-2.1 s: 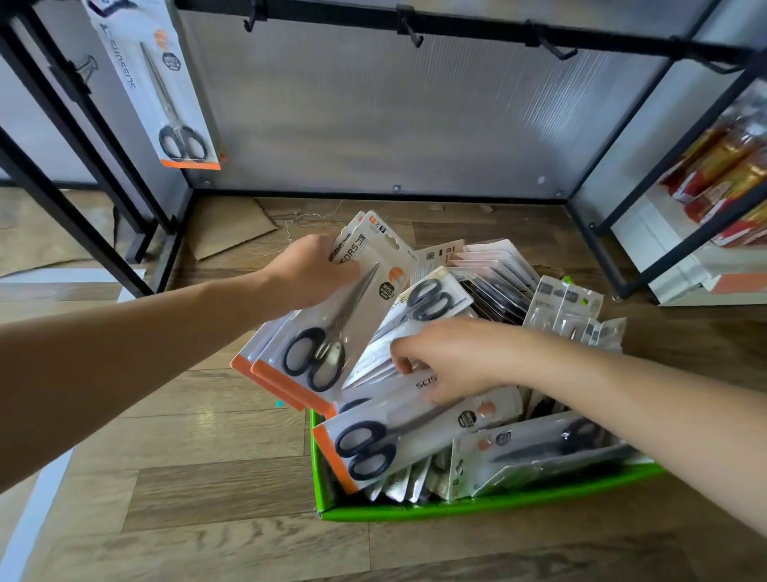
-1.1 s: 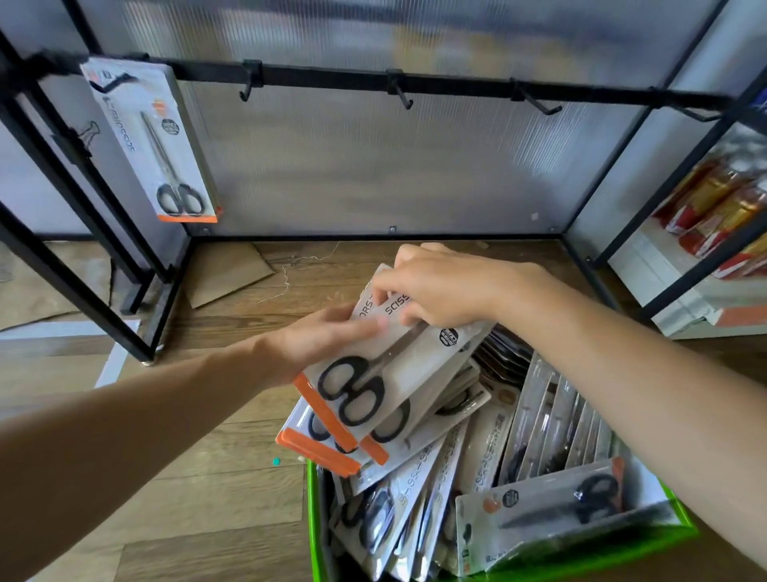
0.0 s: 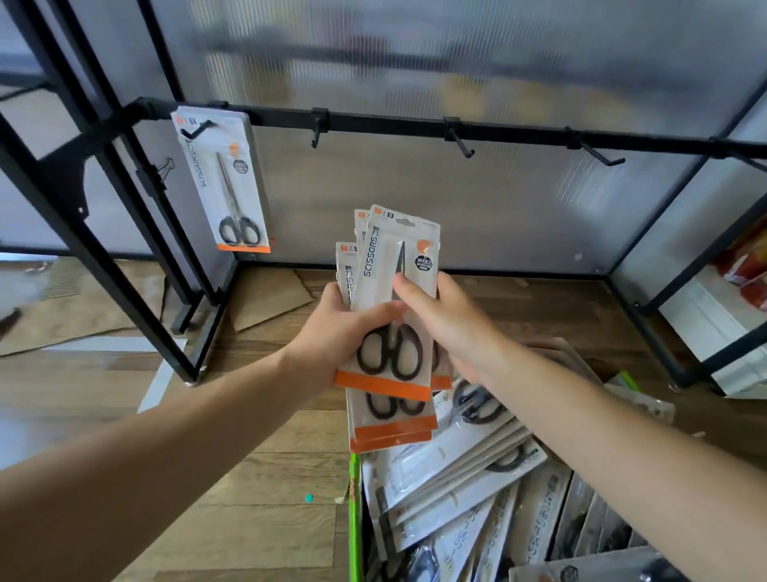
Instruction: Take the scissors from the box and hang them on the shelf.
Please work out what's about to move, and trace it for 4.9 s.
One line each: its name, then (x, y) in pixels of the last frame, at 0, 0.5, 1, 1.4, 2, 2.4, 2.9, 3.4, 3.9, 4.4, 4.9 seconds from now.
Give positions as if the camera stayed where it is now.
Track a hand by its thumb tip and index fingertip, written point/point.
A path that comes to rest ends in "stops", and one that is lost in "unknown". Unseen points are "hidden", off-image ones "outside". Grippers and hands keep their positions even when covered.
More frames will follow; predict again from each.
packaged black-handled scissors: (393, 302) (308, 277) (227, 255) (216, 232) (226, 214) (230, 186) (190, 171) hidden hidden hidden hidden
packaged black-handled scissors: hidden hidden (146, 247) (107, 236) (99, 236) (123, 238) (130, 242) (202, 225) (226, 223) (234, 192) (187, 138)
packaged black-handled scissors: hidden hidden hidden hidden hidden hidden hidden (109, 229) (108, 237) (134, 235) (167, 244)
left hand: (401, 303)/(380, 286) (264, 246)/(268, 256) (179, 235)/(182, 236) (114, 230)/(107, 239) (99, 233)/(86, 250) (120, 232)/(110, 237) (131, 229)/(112, 226) (106, 212)/(121, 241) (85, 220)/(86, 254) (116, 221)/(115, 244) (143, 223)/(149, 241)
right hand: (391, 276)/(386, 276) (304, 259)/(298, 254) (223, 206)/(235, 201) (210, 180)/(209, 173) (229, 172)/(226, 181) (234, 148)/(245, 180) (178, 148)/(189, 162) (207, 183)/(221, 164) (224, 177)/(230, 157) (236, 167)/(259, 167) (154, 163)/(192, 175)

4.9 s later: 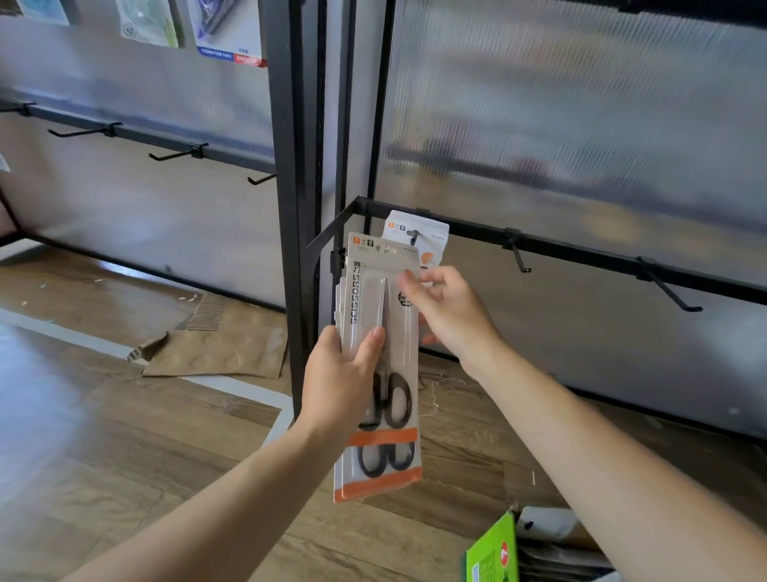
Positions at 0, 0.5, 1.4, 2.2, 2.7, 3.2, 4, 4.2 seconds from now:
packaged black-handled scissors: (383, 342) (415, 337) (417, 286) hidden hidden hidden hidden hidden
packaged black-handled scissors: hidden (366, 388) (368, 388) (408, 342) (413, 317) (434, 257) hidden hidden
packaged black-handled scissors: hidden hidden hidden (345, 374) (335, 364) (361, 320) (398, 306) (407, 289)
left hand: (376, 322)/(365, 334) (348, 311)/(349, 348) (354, 310)/(354, 344) (328, 295)/(335, 329) (330, 291)/(339, 323) (370, 264)/(379, 289) (388, 254)/(388, 270) (394, 272)/(379, 243)
right hand: (399, 271)/(412, 280) (416, 282)/(426, 278) (421, 262)/(444, 274) (413, 273)/(433, 264) (413, 261)/(435, 255) (437, 251)/(453, 258) (420, 265)/(440, 251) (425, 264)/(444, 253)

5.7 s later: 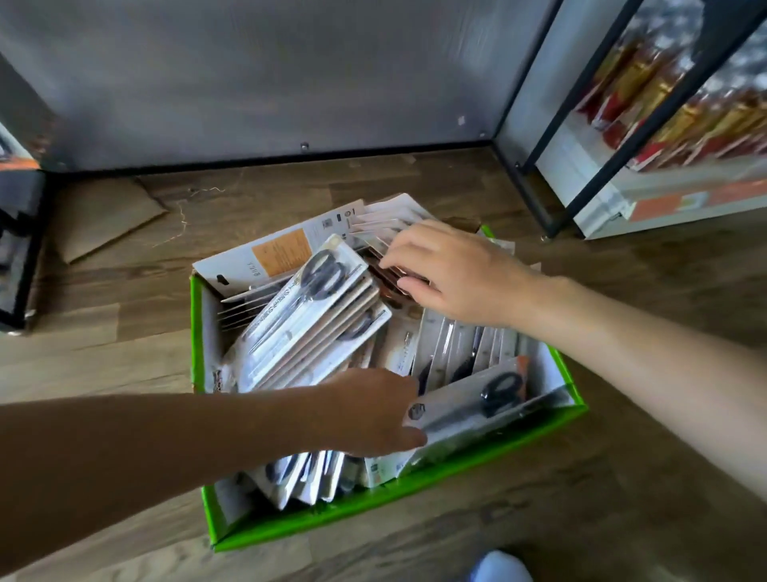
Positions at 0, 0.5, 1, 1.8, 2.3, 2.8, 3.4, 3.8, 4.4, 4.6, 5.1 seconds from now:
packaged black-handled scissors: hidden hidden hidden hidden hidden hidden (323, 198) (318, 254) (308, 245) (285, 227) (97, 172)
packaged black-handled scissors: (453, 410) (475, 411) (442, 375) (326, 258) (317, 285) (319, 288) (330, 286) hidden hidden hidden hidden
left hand: (427, 433)/(405, 405) (436, 394)/(435, 385) (428, 326)/(416, 316) (320, 224)/(314, 214) (317, 244)/(310, 233) (319, 243)/(301, 233) (329, 218)/(333, 240) (333, 241)/(351, 267) (303, 229)/(315, 225) (289, 203)/(294, 194) outside
right hand: (402, 279)/(389, 266) (457, 314)/(437, 318) (443, 367)/(452, 336) (407, 202)/(413, 184) (385, 231)/(381, 197) (406, 212)/(398, 182) (349, 211)/(336, 176) (318, 362)/(285, 297) (357, 183)/(380, 178) (278, 175)/(287, 182) (75, 106)/(71, 100)

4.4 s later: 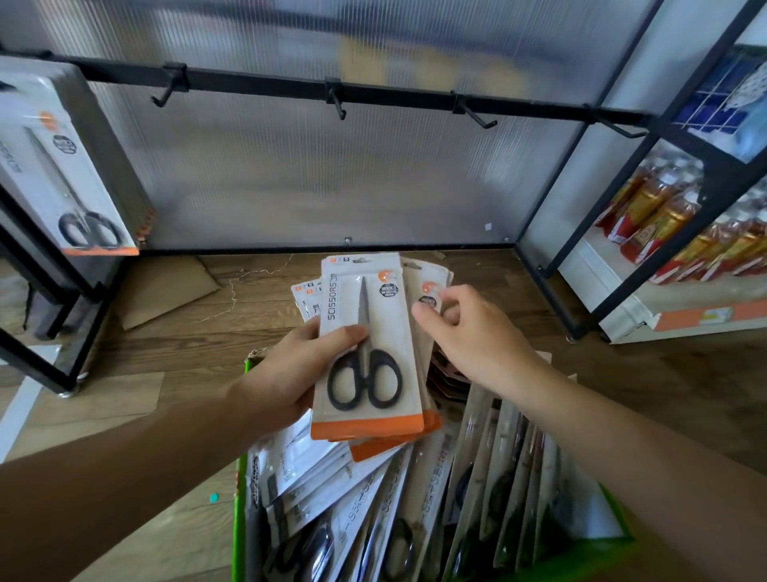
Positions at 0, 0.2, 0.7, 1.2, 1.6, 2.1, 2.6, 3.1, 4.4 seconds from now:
packaged black-handled scissors: (366, 346) (353, 333) (210, 279) (69, 245) (68, 229) (74, 195) (51, 186) (58, 169) hidden
left hand: (363, 332)/(372, 327) (362, 315)/(360, 302) (119, 213)/(102, 198) outside/(21, 203) outside outside outside outside outside
right hand: (416, 298)/(431, 290) (354, 289)/(359, 295) (206, 229)/(202, 224) (63, 184)/(73, 200) (55, 176)/(61, 202) (56, 142)/(55, 127) (49, 151)/(54, 144) (65, 160)/(76, 165) (7, 124)/(10, 111)

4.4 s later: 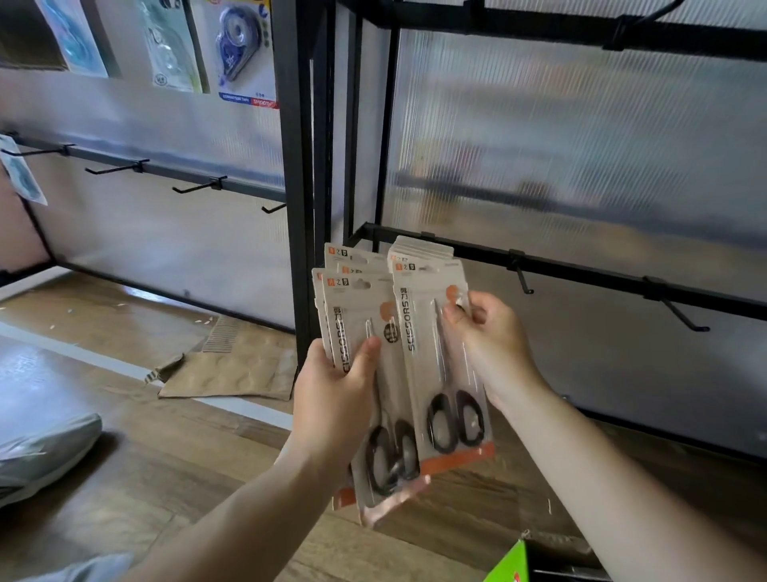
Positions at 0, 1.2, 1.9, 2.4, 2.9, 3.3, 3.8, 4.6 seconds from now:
packaged black-handled scissors: (440, 366) (420, 324) (428, 318) stops
packaged black-handled scissors: (378, 390) (378, 389) (419, 392) (474, 413) (573, 391) (550, 373) (517, 321) (545, 284)
packaged black-handled scissors: hidden hidden hidden hidden (473, 412) (481, 410) (481, 411) (512, 419)
left hand: (371, 330)/(363, 333) (372, 334)/(364, 334) (405, 335)/(396, 330) (421, 343)/(423, 343) (460, 352)/(454, 360) (465, 353)/(460, 357) (468, 358)/(479, 375) (500, 353)/(499, 360)
right hand: (446, 301)/(448, 292) (428, 287)/(439, 298) (448, 310)/(448, 330) (461, 363)/(464, 355) (574, 347)/(573, 348) (553, 339)/(547, 347) (535, 300)/(534, 322) (524, 344)/(537, 335)

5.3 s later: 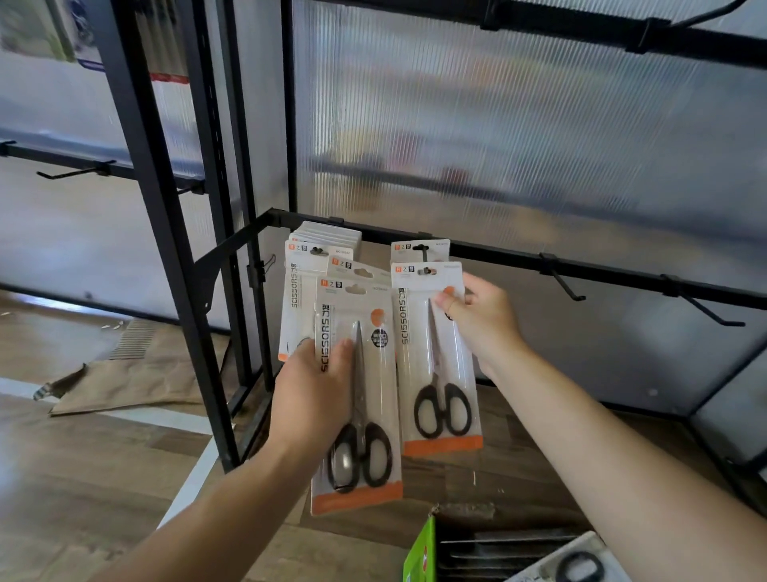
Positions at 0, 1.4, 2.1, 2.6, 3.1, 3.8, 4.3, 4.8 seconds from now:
packaged black-handled scissors: (434, 358) (424, 260) hidden hidden hidden hidden hidden hidden
packaged black-handled scissors: (357, 394) (393, 391) (433, 352) (430, 352) (423, 309) (424, 251) (424, 251) hidden
packaged black-handled scissors: hidden hidden (372, 339) (356, 339) (364, 342) (421, 355) (422, 361) (417, 320)
left hand: (342, 334)/(345, 364) (384, 330)/(372, 367) (363, 316)/(362, 348) (342, 319)/(333, 354) (349, 322)/(338, 357) (403, 326)/(399, 353) (404, 335)/(402, 359) (404, 334)/(390, 295)
right hand: (438, 294)/(436, 276) (428, 284)/(435, 277) (453, 296)/(447, 285) (444, 301)/(439, 297) (439, 273)/(443, 281) (457, 284)/(445, 289) (443, 303)/(435, 285) (436, 283)/(444, 281)

